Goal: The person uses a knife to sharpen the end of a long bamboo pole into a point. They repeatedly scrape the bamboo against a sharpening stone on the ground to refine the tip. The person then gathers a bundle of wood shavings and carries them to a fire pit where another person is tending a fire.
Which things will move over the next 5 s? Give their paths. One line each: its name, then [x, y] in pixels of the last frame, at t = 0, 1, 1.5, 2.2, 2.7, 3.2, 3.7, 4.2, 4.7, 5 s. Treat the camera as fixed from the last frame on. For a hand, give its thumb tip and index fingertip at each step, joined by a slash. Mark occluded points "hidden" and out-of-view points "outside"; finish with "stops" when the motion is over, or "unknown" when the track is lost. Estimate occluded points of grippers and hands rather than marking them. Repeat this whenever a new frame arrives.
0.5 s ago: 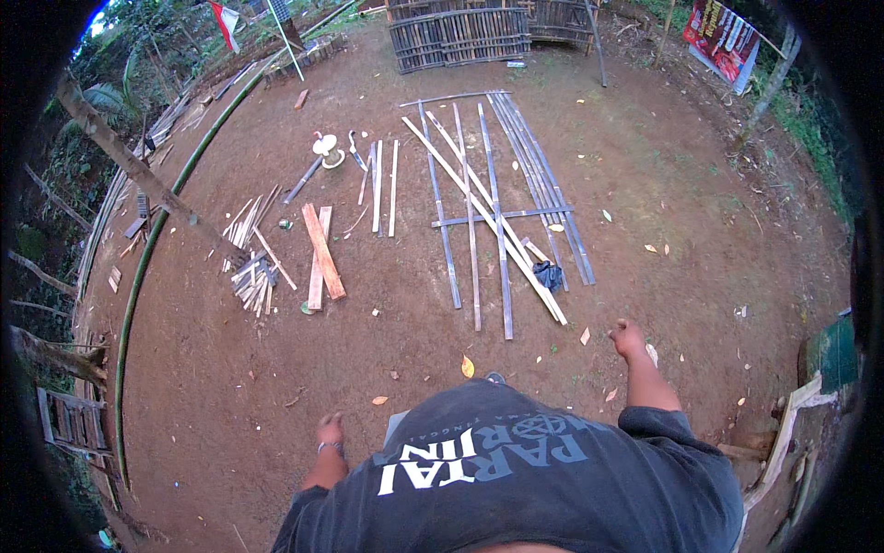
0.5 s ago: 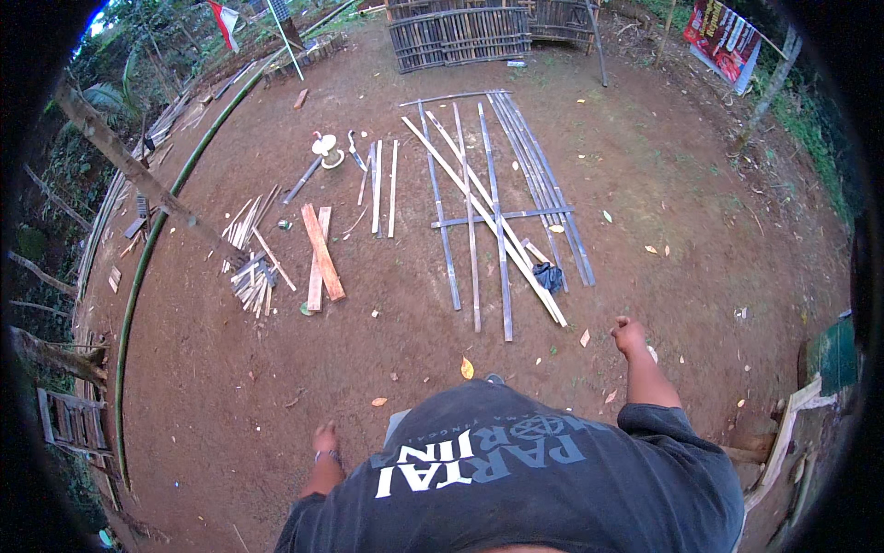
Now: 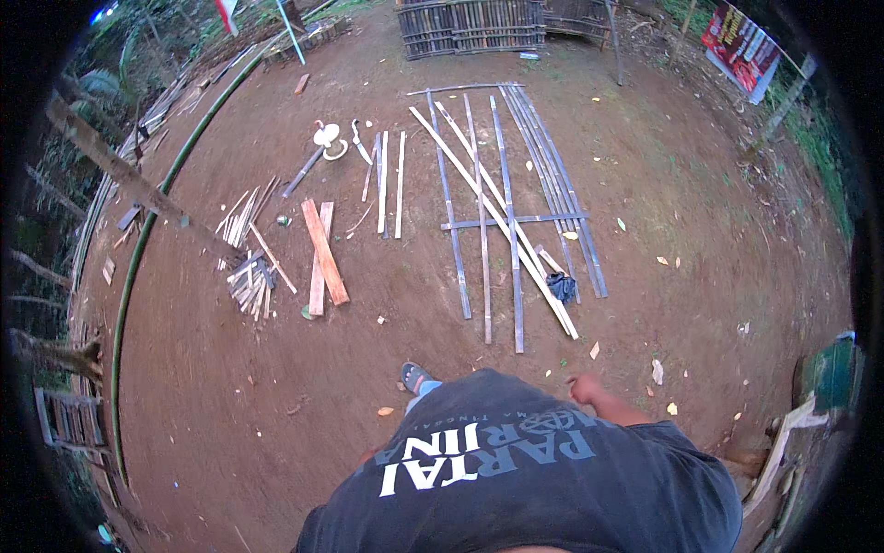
left hand: [384, 444]/[377, 442] [327, 389]/[327, 391] [301, 292]/[299, 295] [336, 203]/[337, 205] [364, 157]/[370, 164] [374, 161]/[377, 164] [387, 130]/[388, 134] [411, 143]/[408, 150] [467, 203]/[469, 206] [456, 204]/[458, 206]
right hand: [573, 387]/[571, 384] [533, 352]/[533, 347] [466, 220]/[480, 226] [488, 290]/[496, 295] [417, 214]/[422, 215] [423, 207]/[425, 215] [420, 186]/[416, 201] [415, 184]/[415, 192] [520, 262]/[524, 268] [510, 262]/[522, 258]

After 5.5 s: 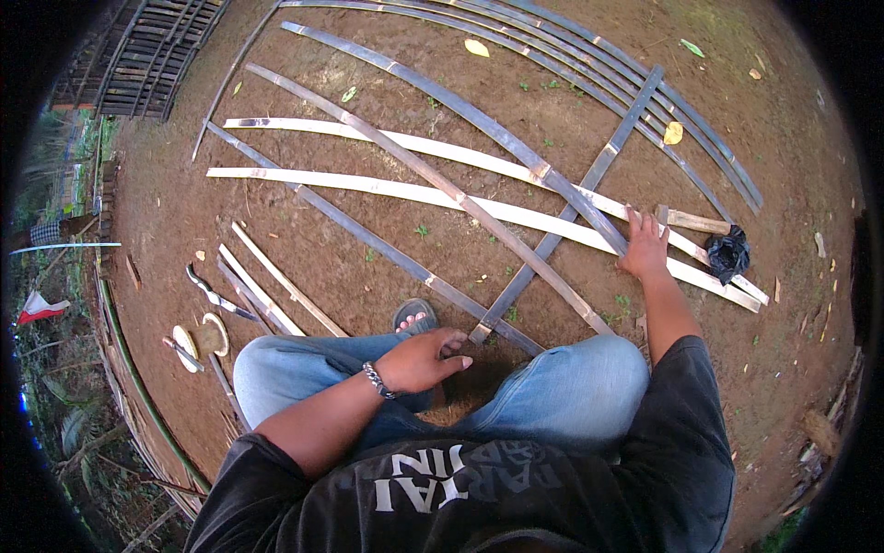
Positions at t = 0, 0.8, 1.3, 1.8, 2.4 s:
dark bamboo slat with pale underside: [546, 173] [485, 210] [470, 192] [522, 202] [587, 257]
pale bamboo slat with dark marks: [495, 165] [431, 220] [421, 209] [454, 230] [454, 230]
long pale bamboo slat: [483, 207] [414, 234] [404, 226] [464, 260] [464, 260]
brown bamboo slat: [463, 199] [399, 229] [387, 227] stops
left hand: [468, 363]/[463, 340] [487, 362]/[483, 337] [478, 333]/[468, 324] [490, 328]/[478, 315] [504, 324]/[494, 312]
right hand: [624, 259]/[634, 208] [575, 331]/[579, 293] [565, 312]/[569, 291] [601, 308]/[611, 292] [675, 373]/[686, 359]

